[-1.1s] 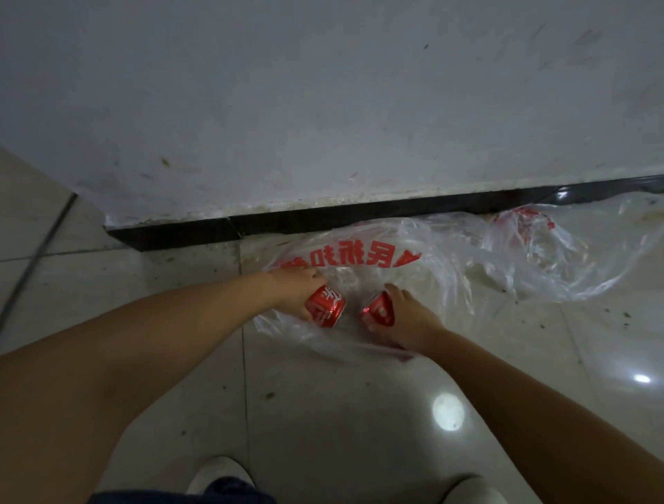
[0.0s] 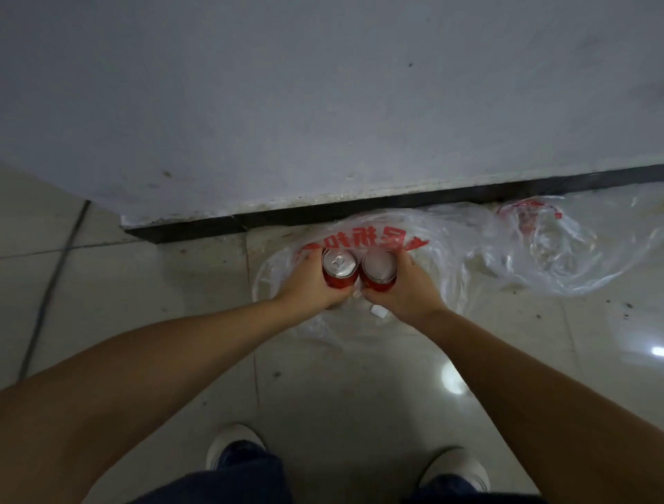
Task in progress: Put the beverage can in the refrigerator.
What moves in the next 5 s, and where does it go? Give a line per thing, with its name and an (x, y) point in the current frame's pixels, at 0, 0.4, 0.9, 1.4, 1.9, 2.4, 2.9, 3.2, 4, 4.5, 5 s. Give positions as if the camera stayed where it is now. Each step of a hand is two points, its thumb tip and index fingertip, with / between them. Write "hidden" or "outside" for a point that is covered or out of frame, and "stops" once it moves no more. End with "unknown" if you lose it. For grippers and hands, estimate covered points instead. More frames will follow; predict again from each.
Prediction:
red cola can: (340, 270) (361, 237) hidden hidden hidden hidden hidden hidden hidden hidden hidden
red cola can: (379, 271) (487, 260) hidden hidden hidden hidden hidden hidden hidden hidden hidden
left hand: (359, 286)/(352, 253) (431, 299)/(355, 198) unknown
right hand: (359, 290)/(376, 250) (426, 323)/(469, 210) unknown

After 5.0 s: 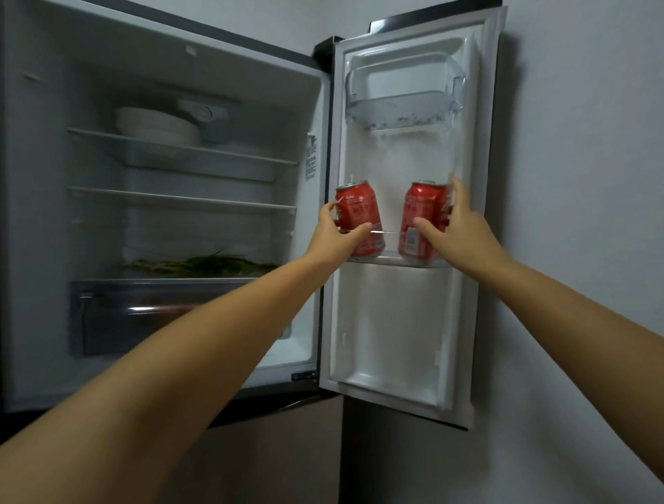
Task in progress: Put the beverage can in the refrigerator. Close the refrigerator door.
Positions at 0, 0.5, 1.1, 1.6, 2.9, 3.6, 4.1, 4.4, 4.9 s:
red cola can: (423, 220) (381, 240) (381, 240) (381, 240) (381, 240) (381, 240) (381, 240) (381, 240) hidden
left refrigerator door: outside outside outside outside (43, 242) (76, 249) stops
right refrigerator door: (408, 223) (408, 223) (408, 223) (408, 223) (408, 223) (408, 223) (385, 259) (332, 270) (293, 247)
left hand: (370, 225)/(339, 203) (50, 339)/(53, 295) outside outside (187, 304)/(186, 291) (425, 232)/(419, 233) (312, 213)/(318, 234) (274, 236)/(262, 207) (228, 295)/(241, 273)
right hand: (413, 220)/(452, 175) (143, 354)/(164, 301) outside (22, 438)/(2, 420) (165, 343)/(183, 313) (431, 337)/(416, 331) (419, 339)/(445, 293) (324, 359)/(340, 306) (229, 345)/(223, 309)

